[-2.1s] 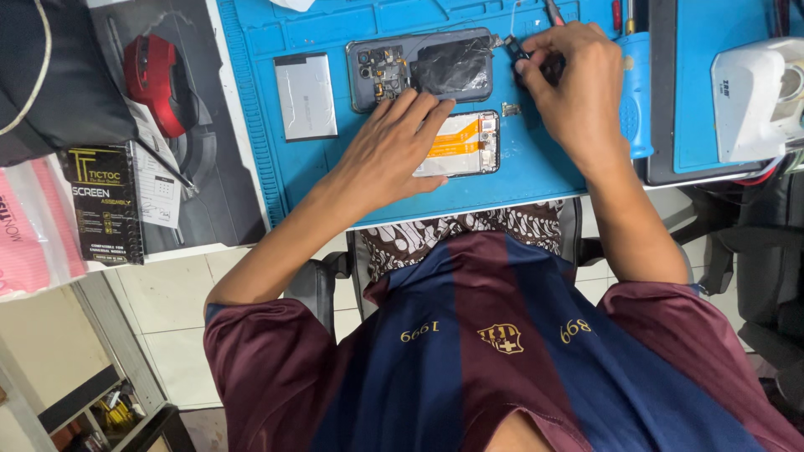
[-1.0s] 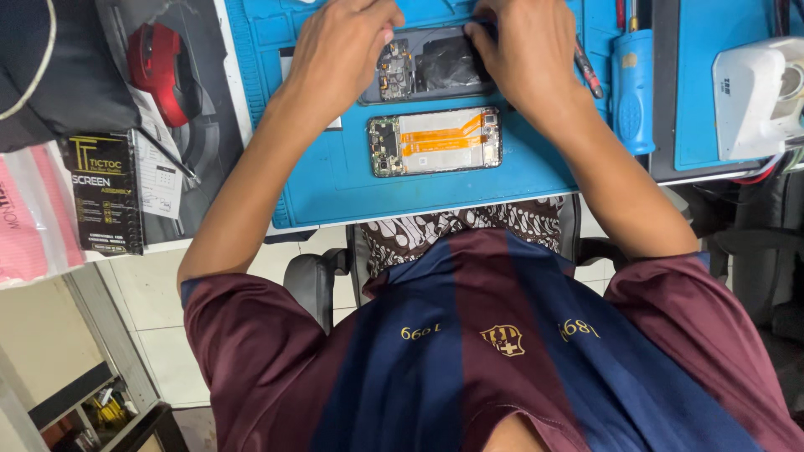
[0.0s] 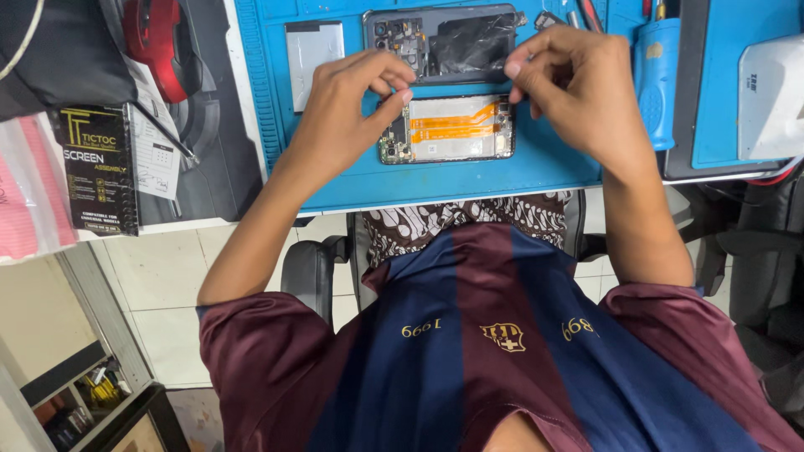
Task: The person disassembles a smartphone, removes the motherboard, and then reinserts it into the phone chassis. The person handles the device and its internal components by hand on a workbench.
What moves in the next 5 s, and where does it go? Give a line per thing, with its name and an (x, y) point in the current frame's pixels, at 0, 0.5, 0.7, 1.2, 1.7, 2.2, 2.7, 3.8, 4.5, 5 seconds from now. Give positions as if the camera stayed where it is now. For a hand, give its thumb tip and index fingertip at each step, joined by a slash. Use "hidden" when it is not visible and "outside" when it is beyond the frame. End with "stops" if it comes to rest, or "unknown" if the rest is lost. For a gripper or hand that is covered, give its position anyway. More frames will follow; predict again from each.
thin antenna cable: (459, 79) (448, 101) (447, 100) (449, 100) (448, 101) (445, 101) (445, 100) (449, 101) (457, 98) (463, 101)
left hand: (408, 93)/(407, 78) (398, 105)/(397, 93) (398, 109)/(396, 94) (402, 110)/(399, 104) (400, 107)/(394, 106) (398, 114)/(391, 112) (394, 110)/(388, 108) (414, 108)/(413, 100) (421, 108)/(420, 100) (418, 112)/(428, 97)
right hand: (512, 62)/(514, 67) (497, 93)/(500, 93) (497, 93)/(502, 93) (494, 94)/(495, 88) (497, 98)/(497, 91) (485, 105)/(495, 99) (477, 106)/(490, 96) (491, 110)/(502, 102) (493, 101)/(500, 95) (495, 104)/(512, 101)

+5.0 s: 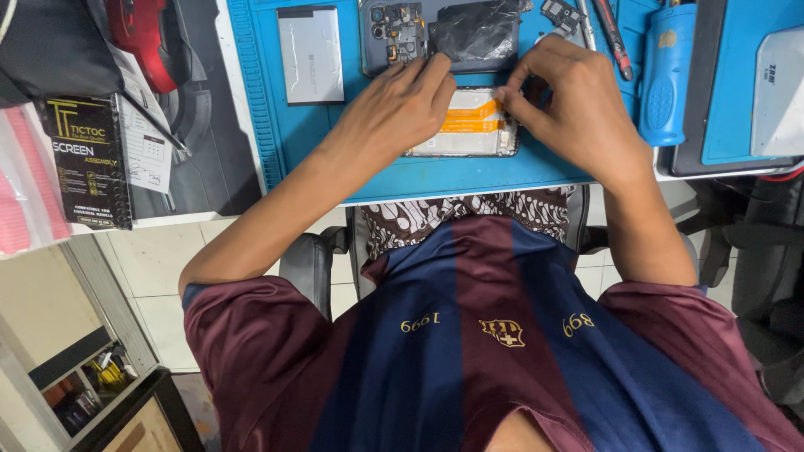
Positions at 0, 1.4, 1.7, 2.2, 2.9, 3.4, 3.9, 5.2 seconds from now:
phone chassis with orange flex cable: (451, 122) (446, 164) (447, 158) (462, 141) (435, 108) (449, 124) stops
thin antenna cable: (467, 88) (462, 131) (462, 127) hidden hidden hidden hidden hidden
left hand: (419, 99)/(430, 84) (433, 127)/(433, 126) (432, 125)/(433, 122) (389, 45)/(423, 36) (463, 76)/(467, 55) (481, 101)/(485, 74) (493, 101)/(495, 80) (483, 101)/(478, 89)
right hand: (502, 92)/(519, 89) (497, 137)/(500, 123) (488, 134)/(484, 121) (523, 121)/(526, 109) (487, 157)/(496, 144) (523, 75)/(530, 50) (505, 63)/(518, 46) (494, 80)/(503, 55)

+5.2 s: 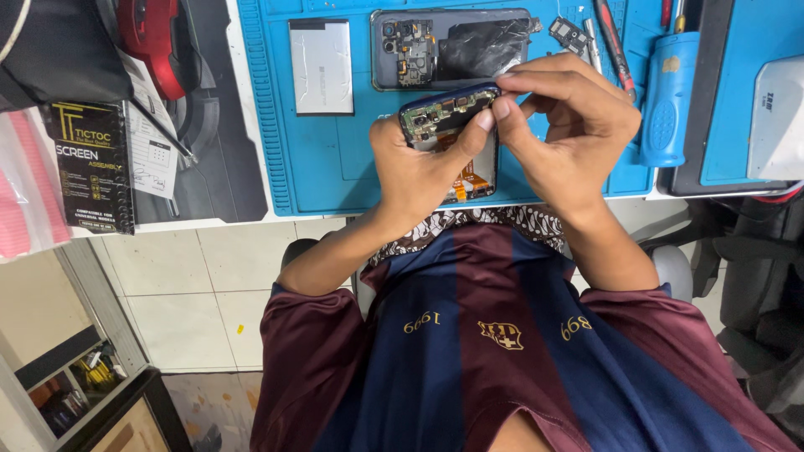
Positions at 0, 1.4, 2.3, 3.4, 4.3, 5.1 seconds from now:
phone chassis with orange flex cable: (452, 138) (455, 138) (453, 143) (454, 144) (459, 154) (459, 154)
left hand: (486, 116)/(481, 103) (490, 125)/(479, 129) (488, 133)/(480, 137) (494, 140)/(474, 139) (499, 150)/(471, 144) (496, 147)/(466, 144)
right hand: (498, 97)/(507, 73) (504, 118)/(509, 104) (510, 132)/(509, 116) (497, 133)/(514, 111) (508, 131)/(522, 120) (505, 128)/(515, 115)

